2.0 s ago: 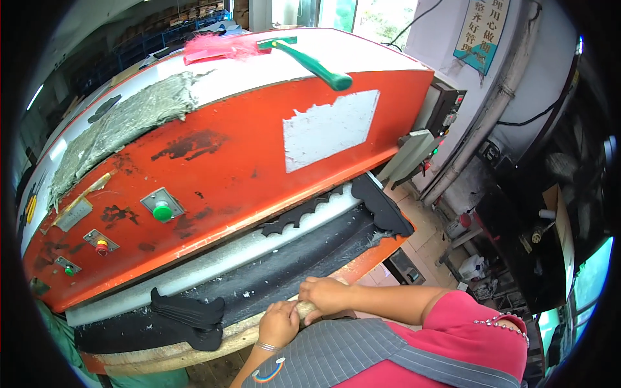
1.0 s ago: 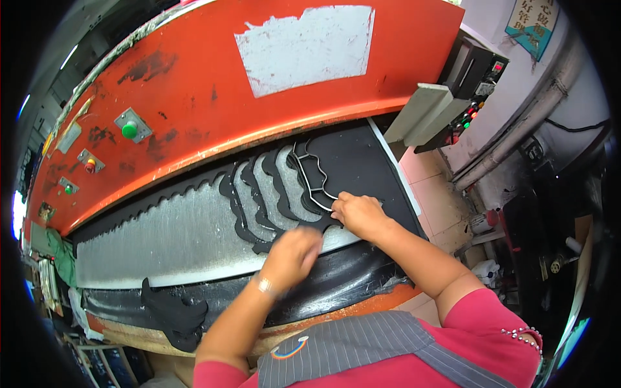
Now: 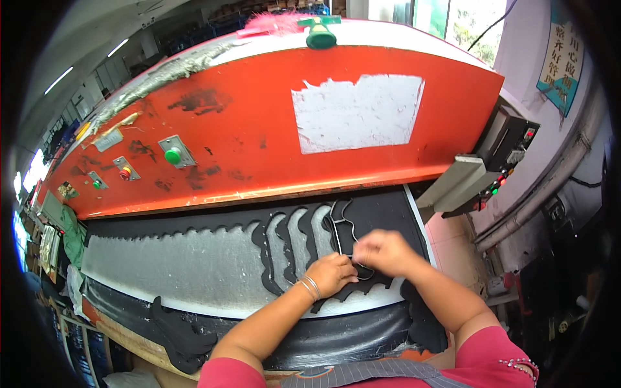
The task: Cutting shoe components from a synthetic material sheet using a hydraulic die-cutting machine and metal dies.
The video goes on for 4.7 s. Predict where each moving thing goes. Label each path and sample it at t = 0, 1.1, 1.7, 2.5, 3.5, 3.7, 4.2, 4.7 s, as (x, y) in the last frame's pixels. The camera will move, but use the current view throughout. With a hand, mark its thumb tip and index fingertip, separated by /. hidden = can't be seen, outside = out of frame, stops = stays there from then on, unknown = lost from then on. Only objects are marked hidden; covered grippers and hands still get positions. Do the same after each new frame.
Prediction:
green-handled hammer: (319, 31) (384, 300) (422, 275) (433, 282) (514, 290) (420, 273) (398, 287) (370, 237)
left hand: (354, 280)/(352, 273) (286, 284)/(286, 279) (294, 296)/(293, 292) stops
right hand: (358, 254)/(358, 249) (415, 332)/(419, 332) (443, 313)/(433, 321) (435, 327)/(444, 320) (471, 333)/(452, 318) (436, 304)/(432, 318) (420, 319)/(422, 329) (395, 266)/(405, 280)

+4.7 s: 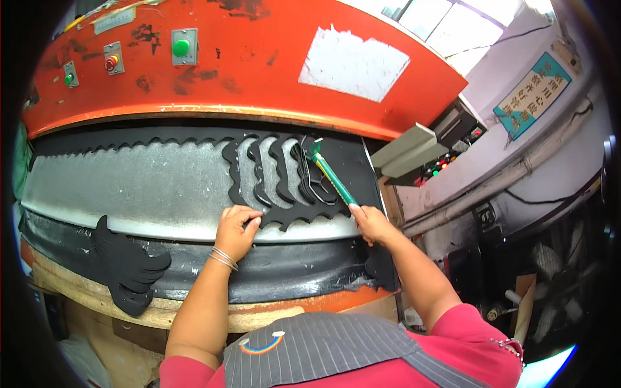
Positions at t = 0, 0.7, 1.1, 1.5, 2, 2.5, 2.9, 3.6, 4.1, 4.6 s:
green-handled hammer: (332, 177) (348, 210) (374, 10) outside stops
left hand: (257, 220)/(257, 215) (255, 222)/(254, 218) (251, 223)/(251, 219) (241, 224)/(241, 219) (238, 227)/(237, 221) (236, 229)/(235, 221) (240, 229)/(238, 221) (280, 219)/(282, 210) (300, 233)/(307, 214) (302, 234)/(306, 212)
right hand: (351, 206)/(357, 224) (370, 253)/(367, 269) (386, 15)/(377, 13) (451, 118)/(447, 117) (449, 152)/(457, 151) (451, 150)/(457, 149) (451, 153)/(457, 151) (318, 214)/(319, 208) (318, 201)/(323, 200) (331, 195)/(333, 193)

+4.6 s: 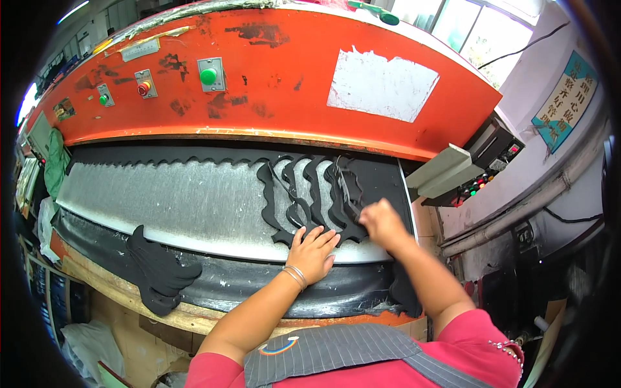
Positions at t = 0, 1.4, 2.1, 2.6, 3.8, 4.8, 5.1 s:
scalloped metal cutting die: (350, 190) (304, 290) (368, 181) (364, 185) (366, 176) stops
black scalloped cut piece: hidden (288, 276) (167, 240) (168, 267) stops
left hand: (332, 257)/(337, 236) (293, 309)/(272, 281) (175, 218)/(151, 203) (348, 207)/(352, 195) (129, 136)/(117, 130) (254, 233)/(262, 229) (277, 253)/(275, 252)
right hand: (362, 220)/(365, 217) (337, 329)/(328, 310) (369, 217)/(370, 199) (371, 228)/(376, 197) (263, 177)/(265, 155) (270, 251)/(277, 235) (282, 270)/(287, 253)

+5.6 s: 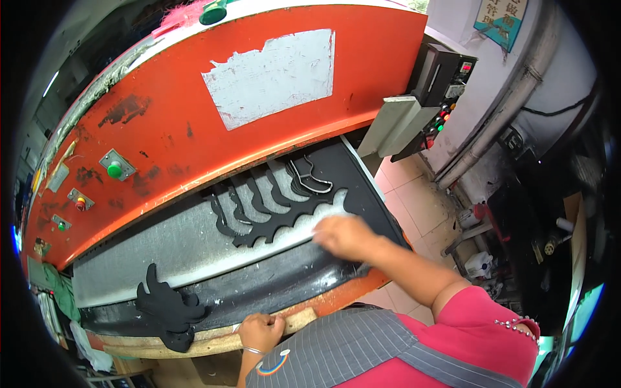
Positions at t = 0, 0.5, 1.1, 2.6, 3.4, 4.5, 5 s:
green-handled hammer: (214, 10) hidden hidden outside (462, 212) (386, 223) (384, 226)
scalloped metal cutting die: (309, 176) (314, 192) (316, 190) stops
left hand: (276, 316)/(270, 322) (333, 234)/(334, 227) (339, 233)/(337, 230) (321, 272)/(313, 247) (307, 263)/(300, 251) stops
right hand: (317, 238)/(317, 232) (339, 234)/(346, 231) (343, 237)/(353, 232) (253, 11)/(246, 10) (448, 259)/(431, 253) (418, 243)/(418, 249) (420, 248)/(423, 252)

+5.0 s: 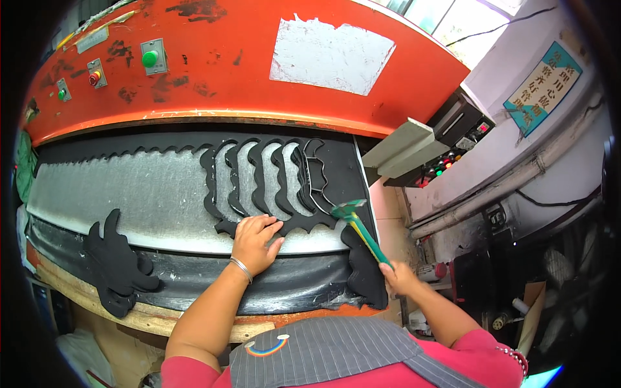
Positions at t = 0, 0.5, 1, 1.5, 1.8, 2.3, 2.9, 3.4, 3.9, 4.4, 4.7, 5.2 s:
green-handled hammer: (363, 233) (419, 71) (384, 11) stops
scalloped metal cutting die: (318, 177) (318, 177) (318, 177) (314, 174) (313, 177) (313, 173) (315, 168) (322, 205) (313, 227) (297, 260) (323, 240) (338, 168)
black scalloped cut piece: hidden hidden hidden hidden hidden hidden (317, 171) (326, 205) (318, 233) (298, 265) (178, 241) (116, 249)
left hand: (279, 241)/(279, 225) (293, 236)/(292, 221) (311, 225)/(302, 205) (312, 228)/(304, 205) (310, 217)/(308, 202) (311, 212)/(312, 207) (310, 210)/(305, 201) (290, 195)/(295, 196) (324, 249)/(312, 224) (318, 289)/(290, 253) (191, 256)/(175, 246) (113, 224)/(91, 220)
right hand: (389, 265)/(389, 272) (433, 84)/(414, 95) (318, 190)/(321, 185) (316, 204)/(319, 203) (329, 187)/(331, 182) (317, 216)/(322, 215) (330, 197)/(333, 196) (343, 239)/(343, 236) (321, 295)/(327, 257) (316, 315)/(314, 294) (333, 290)/(335, 268) (331, 199)/(337, 182)

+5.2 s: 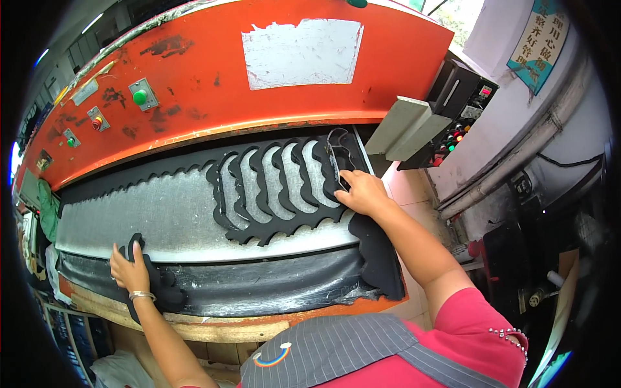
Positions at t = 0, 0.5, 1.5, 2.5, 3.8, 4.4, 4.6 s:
left hand: (138, 245)/(117, 245) (322, 199)/(323, 180) (319, 205)/(321, 182) (240, 291)/(241, 275) (112, 168)/(100, 163) (79, 165)/(72, 157) (127, 184)/(129, 175)
right hand: (339, 194)/(343, 176) (350, 208)/(353, 179) (348, 211)/(351, 182) (460, 120)/(468, 116) (232, 152)/(231, 128) (148, 133)/(156, 121) (179, 192)/(188, 181)

